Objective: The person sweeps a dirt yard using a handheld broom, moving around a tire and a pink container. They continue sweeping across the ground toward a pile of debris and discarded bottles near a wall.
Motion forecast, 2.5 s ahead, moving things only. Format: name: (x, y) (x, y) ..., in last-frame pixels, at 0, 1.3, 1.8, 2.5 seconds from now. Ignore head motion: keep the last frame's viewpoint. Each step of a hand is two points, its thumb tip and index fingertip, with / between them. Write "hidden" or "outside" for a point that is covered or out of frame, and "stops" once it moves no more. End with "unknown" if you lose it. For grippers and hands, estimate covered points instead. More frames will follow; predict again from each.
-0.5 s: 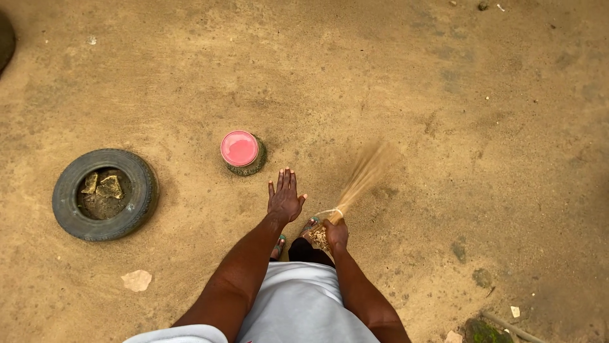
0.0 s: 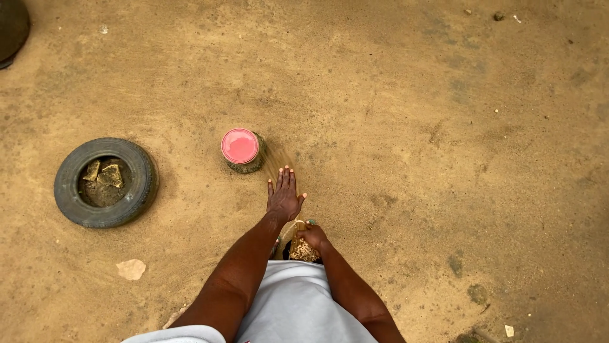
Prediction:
straw hand broom: (289, 202) (349, 212) (298, 190) (348, 209)
right hand: (297, 233)/(302, 228) (327, 226)/(338, 218) (294, 219)/(291, 212) (325, 222)/(325, 218)

